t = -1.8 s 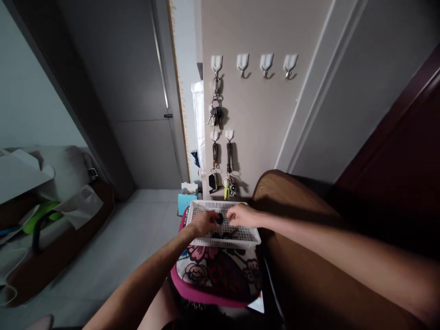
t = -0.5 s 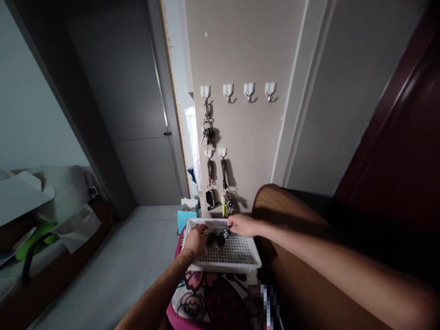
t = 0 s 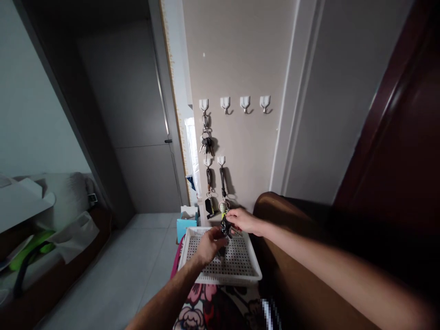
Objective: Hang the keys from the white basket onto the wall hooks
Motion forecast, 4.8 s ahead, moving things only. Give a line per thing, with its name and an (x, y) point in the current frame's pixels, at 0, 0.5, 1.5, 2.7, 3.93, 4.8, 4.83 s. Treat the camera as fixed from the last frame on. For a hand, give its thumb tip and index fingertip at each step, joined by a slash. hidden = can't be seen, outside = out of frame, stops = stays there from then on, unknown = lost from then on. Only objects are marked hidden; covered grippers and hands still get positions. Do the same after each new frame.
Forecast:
black-headed keys with carabiner: (225, 227) (223, 222) (228, 227) (236, 171) (227, 138) stops
left hand: (226, 240)/(227, 234) (225, 228)/(224, 226) (225, 229)/(225, 226) (231, 163)/(233, 155) (209, 183)/(213, 175) (203, 251)/(207, 245) (203, 250)/(207, 245)
right hand: (226, 218)/(224, 224) (225, 214)/(223, 218) (227, 222)/(229, 225) (234, 155)/(231, 160) (230, 130)/(230, 135) (237, 252)/(232, 251) (237, 252)/(233, 251)

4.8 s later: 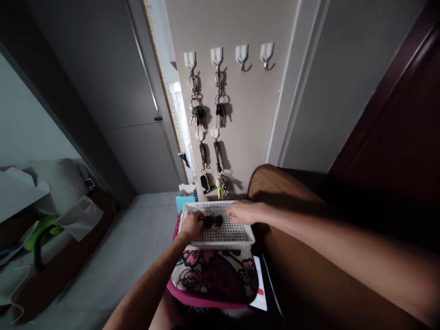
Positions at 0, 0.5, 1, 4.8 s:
ring of several keys: (207, 221) (210, 220) (216, 215) (226, 184)
left hand: (201, 222)/(205, 218) (205, 215)/(207, 214) (217, 205)/(216, 206) (224, 195)/(228, 191)
right hand: (233, 222)/(229, 221) (233, 226)/(228, 223) (223, 218)/(222, 212) (225, 189)/(221, 190)

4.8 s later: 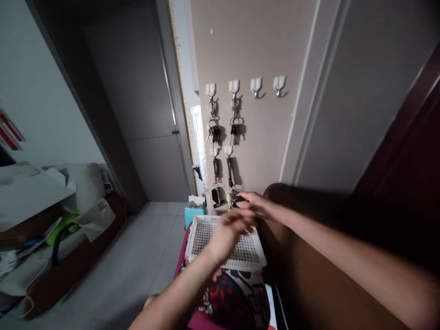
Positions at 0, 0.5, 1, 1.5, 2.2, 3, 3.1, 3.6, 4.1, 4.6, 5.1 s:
left hand: (236, 212)/(240, 208) (242, 207)/(239, 207) (230, 197)/(231, 199) (230, 194)/(232, 196) (231, 200)/(231, 199) (242, 201)/(242, 200) (242, 199)/(242, 200) (237, 192)/(237, 195) (240, 188)/(240, 191) (243, 190)/(242, 191) (238, 196)/(240, 194)
right hand: (237, 205)/(233, 206) (238, 197)/(235, 197) (239, 196)/(237, 198) (236, 211)/(231, 206) (239, 195)/(235, 198) (241, 194)/(239, 197) (240, 194)/(239, 197) (240, 196)/(239, 199) (242, 191)/(242, 194) (244, 186)/(244, 190) (246, 186)/(246, 188)

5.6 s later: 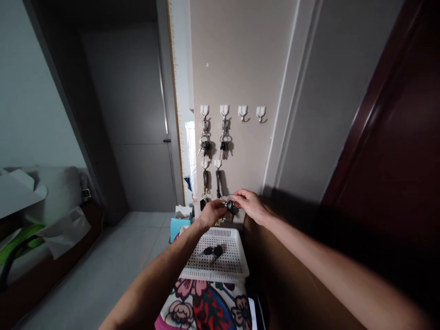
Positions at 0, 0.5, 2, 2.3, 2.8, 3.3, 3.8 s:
ring of several keys: (232, 207) (234, 184) (242, 134) stops
small bunch of dark keys: (216, 251) (216, 251) (217, 250) (224, 252) (221, 236) (228, 208) (256, 133)
left hand: (229, 210)/(231, 205) (223, 197)/(225, 196) (212, 249)/(216, 247) (216, 247)/(218, 249) (221, 227)/(222, 232) (226, 213)/(222, 213) (223, 204)/(221, 202)
right hand: (233, 196)/(233, 198) (238, 173)/(236, 174) (228, 250)/(223, 249) (229, 246)/(225, 245) (225, 231)/(222, 230) (229, 195)/(230, 197) (258, 122)/(259, 123)

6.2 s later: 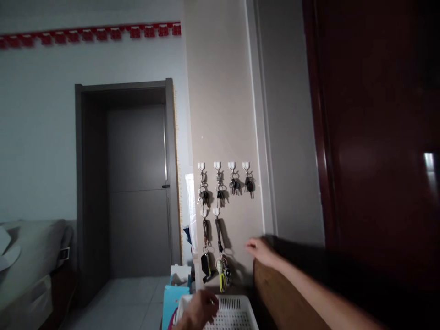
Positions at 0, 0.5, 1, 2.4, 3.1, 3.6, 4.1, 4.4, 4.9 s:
key bunch with silver clip: (203, 192) (203, 191) hidden (214, 157) (218, 179) (216, 307) outside stops
black-headed keys with carabiner: (220, 192) (220, 192) (220, 192) (218, 163) (221, 189) (221, 328) outside stops
ring of several keys: (234, 183) (234, 183) (234, 183) (230, 162) (224, 179) (227, 305) outside stops
small bunch of dark keys: (250, 185) (247, 184) (242, 169) (226, 144) (221, 166) (221, 287) (222, 320) stops
strap keychain with black fob: (206, 254) (206, 254) (206, 254) (206, 254) (206, 254) (206, 254) (206, 254) (204, 253) (208, 263)
left hand: (216, 302)/(219, 304) (202, 198)/(197, 196) unknown
right hand: (248, 245)/(245, 248) (244, 186)/(248, 183) (240, 163)/(240, 163) (222, 152)/(222, 152) (221, 174)/(219, 174) (224, 298)/(220, 298) (224, 260)/(223, 262) (218, 236)/(218, 240) (215, 241)/(214, 244)

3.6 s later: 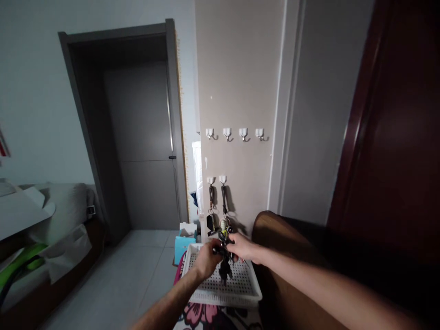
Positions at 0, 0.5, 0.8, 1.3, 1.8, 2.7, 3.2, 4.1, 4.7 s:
key bunch with silver clip: (220, 254) (224, 271) (224, 271) (224, 271) hidden hidden hidden hidden hidden
black-headed keys with carabiner: (224, 268) (230, 278) (230, 278) (230, 278) hidden hidden hidden hidden hidden
ring of several keys: (230, 253) (234, 271) (234, 271) (234, 271) hidden hidden hidden hidden hidden
small bunch of dark keys: (225, 240) (225, 262) (225, 262) (225, 262) hidden hidden hidden hidden hidden
strap keychain with black fob: (211, 214) (211, 214) (211, 214) (215, 221) (220, 240) (232, 286) stops
strap keychain with yellow-green tag: (225, 218) (225, 218) (226, 221) (223, 222) (221, 254) (222, 256) (220, 256) (223, 239) (224, 219)
left hand: (219, 257)/(224, 248) (211, 234)/(211, 229) (210, 205)/(208, 205) (216, 209)/(217, 211) unknown
right hand: (227, 248)/(224, 248) (228, 220)/(228, 222) (224, 202)/(224, 205) (222, 205)/(220, 207) (238, 277)/(234, 279) (239, 278)/(235, 274) (232, 277)/(230, 279) (227, 213)/(228, 218) (224, 193)/(224, 199)

